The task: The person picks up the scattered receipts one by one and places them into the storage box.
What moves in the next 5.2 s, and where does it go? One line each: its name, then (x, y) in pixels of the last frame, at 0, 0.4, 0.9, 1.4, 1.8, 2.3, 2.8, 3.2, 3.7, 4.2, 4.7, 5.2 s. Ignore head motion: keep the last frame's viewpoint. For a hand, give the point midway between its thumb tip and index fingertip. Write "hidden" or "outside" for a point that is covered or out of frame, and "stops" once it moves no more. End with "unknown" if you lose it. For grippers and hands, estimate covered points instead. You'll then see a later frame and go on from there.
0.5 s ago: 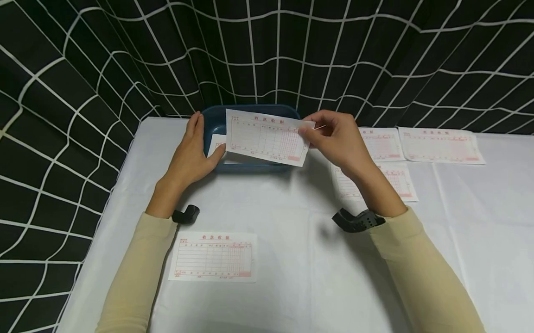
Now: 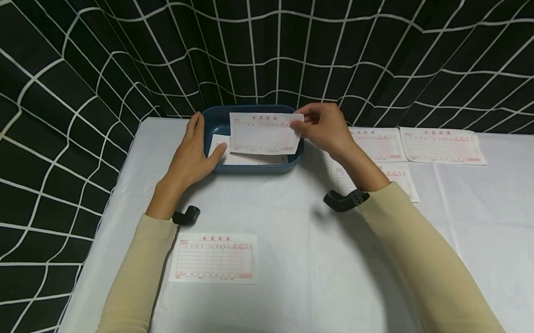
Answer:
white receipt with red print: (264, 133) (252, 138) (249, 147) stops
white receipt with red print: (214, 258) (214, 258) (214, 258) (214, 258) (214, 258) (214, 258) (214, 258) (214, 258) (214, 258) (213, 270) (221, 265) (241, 244)
right hand: (303, 126) (286, 119) (278, 123) (272, 153) (267, 182) (261, 213) (257, 236) (256, 245) (255, 246) (253, 249) (265, 245) (284, 231)

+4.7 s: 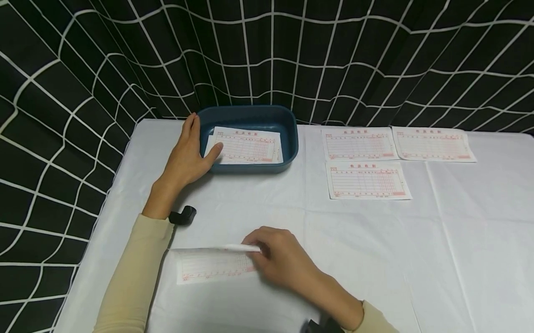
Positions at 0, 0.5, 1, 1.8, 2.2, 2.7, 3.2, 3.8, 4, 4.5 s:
white receipt with red print: (217, 264) (237, 243) (258, 207) (261, 134) (259, 122) (253, 141) (254, 150) stops
right hand: (261, 243) (279, 229) (303, 194) (305, 133) (300, 122) (289, 131) (301, 122) (328, 135) (337, 140) (356, 152)

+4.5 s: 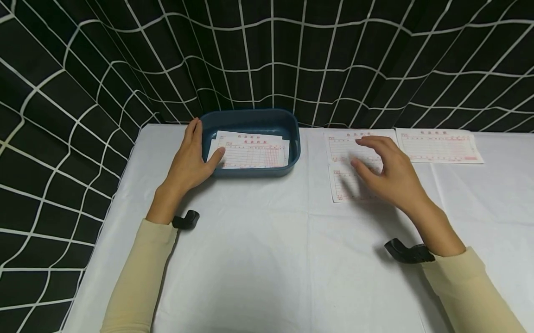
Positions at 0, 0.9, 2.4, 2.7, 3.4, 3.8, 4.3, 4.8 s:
white receipt with red print: (365, 185) (365, 185) (371, 184) (371, 183) (366, 177) (358, 154) (335, 131) (282, 137)
right hand: (358, 154) (386, 174) (389, 176) (393, 177) (390, 177) (387, 163) (366, 138) (314, 134)

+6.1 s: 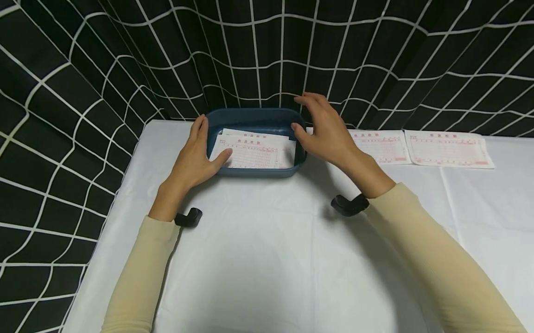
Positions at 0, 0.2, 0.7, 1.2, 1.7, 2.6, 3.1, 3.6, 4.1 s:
white receipt with red print: (377, 147) (377, 147) (377, 147) (377, 147) (377, 147) (369, 145) (367, 151) (365, 155) (363, 136)
right hand: (303, 118) (321, 124) (353, 137) (376, 140) (380, 143) (385, 144) (392, 147) (394, 150) (400, 138)

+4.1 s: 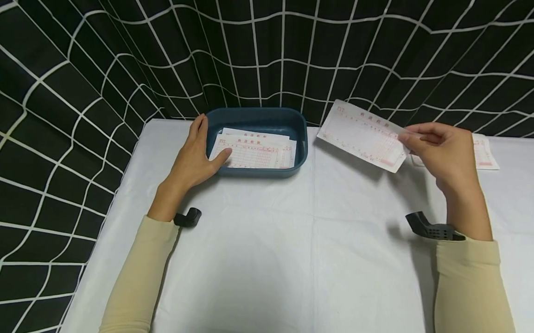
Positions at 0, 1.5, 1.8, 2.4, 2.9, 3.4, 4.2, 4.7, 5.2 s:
white receipt with red print: (364, 136) (266, 148) (256, 153) stops
white receipt with red print: (483, 153) (483, 153) (483, 153) (483, 153) (483, 153) (483, 153) (483, 153) (462, 148) (464, 148)
right hand: (402, 138) (296, 131) (306, 124) (353, 131) (400, 130) (441, 137) (457, 141) (461, 144) (470, 148)

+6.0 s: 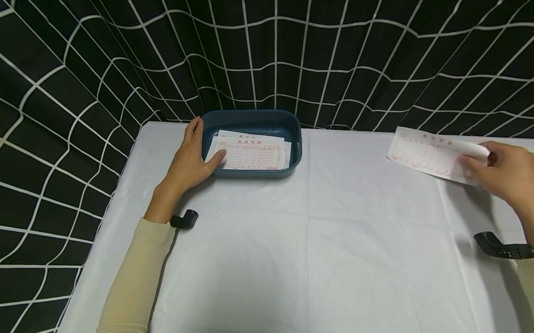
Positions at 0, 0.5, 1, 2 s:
white receipt with red print: (436, 155) (430, 153) (380, 140) hidden
right hand: (461, 159) (456, 149) (408, 144) unknown

